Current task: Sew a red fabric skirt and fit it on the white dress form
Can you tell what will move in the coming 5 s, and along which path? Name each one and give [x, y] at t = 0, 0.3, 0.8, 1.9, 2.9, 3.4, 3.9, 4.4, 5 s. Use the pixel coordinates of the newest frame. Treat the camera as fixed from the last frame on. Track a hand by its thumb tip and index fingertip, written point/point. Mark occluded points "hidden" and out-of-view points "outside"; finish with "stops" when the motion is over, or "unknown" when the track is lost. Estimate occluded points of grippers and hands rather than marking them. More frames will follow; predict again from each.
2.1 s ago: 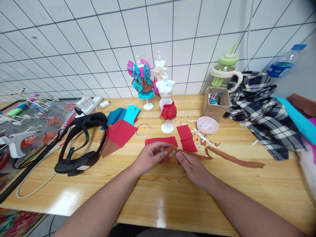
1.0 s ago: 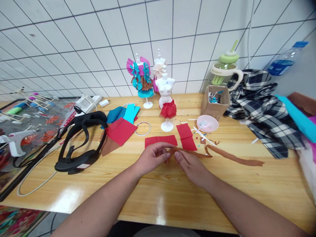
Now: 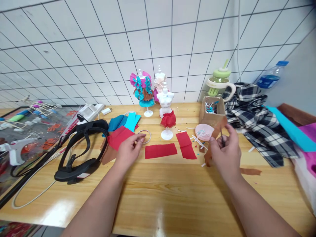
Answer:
thin white tape roll: [143, 137] [143, 137] [147, 136] [163, 148] [167, 156] [167, 156] [164, 154] [161, 152] [137, 143]
small black thread snips: [222, 139] [178, 164] [180, 164] [174, 155] [174, 159] stops
long brown fabric strip: [214, 138] [224, 150] stops
short brown fabric strip: [149, 163] [139, 162] [124, 160] stops
left hand: [146, 140]/[147, 137] [140, 145]/[139, 140] [146, 142]/[147, 142] [164, 153]/[164, 146] [171, 169]/[176, 166] [171, 169]/[177, 166] [166, 162]/[172, 159] [164, 157]/[166, 159] [144, 146]/[140, 140]
right hand: [211, 139]/[221, 129] [184, 165]/[175, 151] [186, 165]/[180, 153] [180, 156]/[173, 149] [177, 164]/[177, 161] [178, 163]/[178, 159] [183, 158]/[184, 161] [180, 162]/[179, 167] [177, 168]/[176, 147]

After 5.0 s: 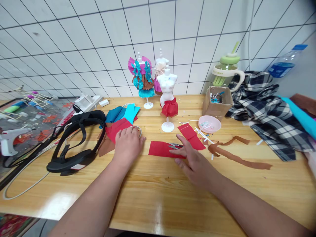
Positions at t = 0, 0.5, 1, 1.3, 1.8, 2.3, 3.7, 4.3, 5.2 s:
white tape piece: hidden hidden [159, 156] [160, 158] [162, 155] [158, 157] [155, 161] [155, 163] [163, 163]
left hand: [143, 137]/[138, 132] [158, 157]/[160, 153] [163, 153]/[165, 150] [163, 153]/[162, 152] [164, 154]/[161, 155] [152, 142]/[152, 144] [156, 159]/[155, 153] [155, 160]/[153, 151] [139, 135]/[137, 136]
right hand: [178, 160]/[177, 137] [182, 159]/[176, 143] [171, 154]/[175, 159] [172, 153]/[175, 157] [175, 150]/[174, 141] [166, 153]/[165, 156] [160, 157]/[163, 161] [164, 157]/[171, 157] [174, 152]/[171, 151]

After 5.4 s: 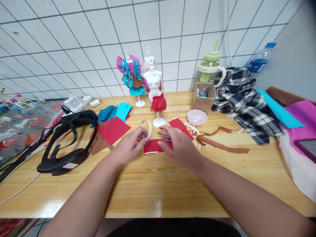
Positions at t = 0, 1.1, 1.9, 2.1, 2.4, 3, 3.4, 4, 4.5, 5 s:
thin white tape roll: [145, 130] [152, 136] [148, 133] [147, 133] [120, 119] [117, 131] stops
white tape piece: hidden hidden [154, 139] [155, 140] [155, 141] [156, 142] [155, 142] [158, 149] stops
left hand: [147, 138]/[146, 138] [155, 147]/[162, 143] [148, 138]/[150, 140] [148, 136]/[150, 140] [124, 123]/[127, 125] [154, 141]/[154, 142] [158, 144]/[157, 145] [154, 148]/[155, 149] [154, 150]/[154, 150] [159, 149]/[154, 150]
right hand: [160, 143]/[159, 131] [162, 143]/[164, 142] [165, 137]/[165, 141] [162, 140]/[161, 143] [164, 140]/[164, 143] [165, 140]/[165, 143] [161, 142]/[159, 144] [165, 145]/[165, 144] stops

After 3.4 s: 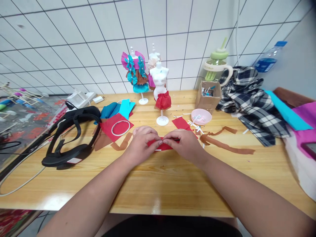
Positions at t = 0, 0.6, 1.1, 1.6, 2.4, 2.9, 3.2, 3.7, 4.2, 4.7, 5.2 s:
thin white tape roll: [120, 128] [120, 128] [120, 128] [120, 128] [120, 128] [120, 128] [123, 127] [154, 130] [153, 133] stops
white tape piece: [162, 139] [163, 147] [163, 148] [164, 148] stops
left hand: [162, 141]/[161, 142] [157, 146]/[158, 147] [156, 148]/[157, 148] [162, 147]/[156, 148] [162, 148]/[156, 147] [150, 133]/[148, 135] [126, 132]/[125, 130] [158, 141]/[158, 138] [161, 145]/[164, 144] [161, 144]/[164, 144] [157, 139]/[160, 142]
right hand: [165, 140]/[162, 141] [168, 143]/[168, 143] [168, 144]/[168, 144] [169, 144]/[169, 144] [171, 145]/[174, 140] [174, 136]/[176, 134] [175, 130]/[181, 137] [164, 140]/[162, 128] [163, 142]/[164, 135] [165, 140]/[165, 129] [167, 136]/[166, 137]

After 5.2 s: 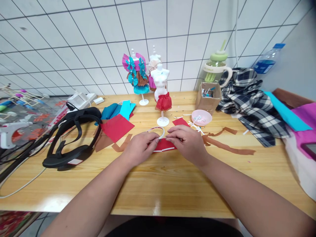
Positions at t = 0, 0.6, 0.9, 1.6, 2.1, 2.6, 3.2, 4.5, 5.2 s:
red fabric strip: [164, 145] [164, 145] [164, 145] [164, 145] [164, 145] [164, 145] [176, 144] [154, 138] [161, 142]
thin white tape roll: [156, 134] [158, 134] [158, 134] [136, 129] stops
small black thread snips: [174, 139] [174, 139] [174, 139] [174, 139] [174, 139] [174, 139] [174, 139] [181, 122] [177, 132]
white tape piece: [164, 138] [164, 138] [169, 141] [179, 146] [178, 147] [178, 147] [178, 148] [167, 138] hidden
left hand: [158, 140]/[161, 142] [157, 136]/[160, 141] [157, 135]/[161, 140] [158, 140]/[160, 135] [170, 154]/[172, 153] [170, 155]/[176, 148] [172, 155]/[177, 150] [158, 138]/[160, 138] [162, 138]/[162, 139]
right hand: [168, 137]/[167, 138] [167, 138]/[169, 143] [168, 138]/[167, 141] [180, 145]/[184, 147] [181, 145]/[185, 148] [181, 144]/[184, 148] [181, 145]/[185, 145] [182, 124]/[179, 126] [169, 136]/[170, 133]

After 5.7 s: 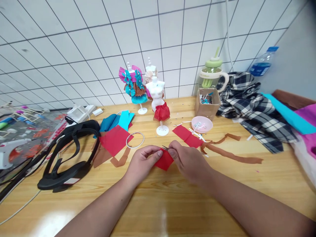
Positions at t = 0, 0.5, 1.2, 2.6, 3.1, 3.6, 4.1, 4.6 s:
red fabric strip: [164, 160] [163, 160] [163, 160] [164, 160] [159, 161] [153, 159] [163, 163] [165, 160]
small black thread snips: [166, 149] [165, 149] [165, 149] [165, 149] [178, 149] [197, 152] hidden hidden
left hand: [164, 152]/[164, 152] [163, 152]/[164, 152] [163, 151]/[164, 152] [164, 151]/[164, 154] [145, 146]/[144, 152] [133, 139]/[138, 148] [162, 158]/[164, 160] [161, 156]/[161, 159]
right hand: [169, 149]/[171, 153] [167, 151]/[170, 156] [167, 151]/[170, 156] [166, 151]/[169, 157] [175, 148]/[177, 146] [164, 155]/[165, 159] [166, 159]/[165, 161] [171, 153]/[170, 156]

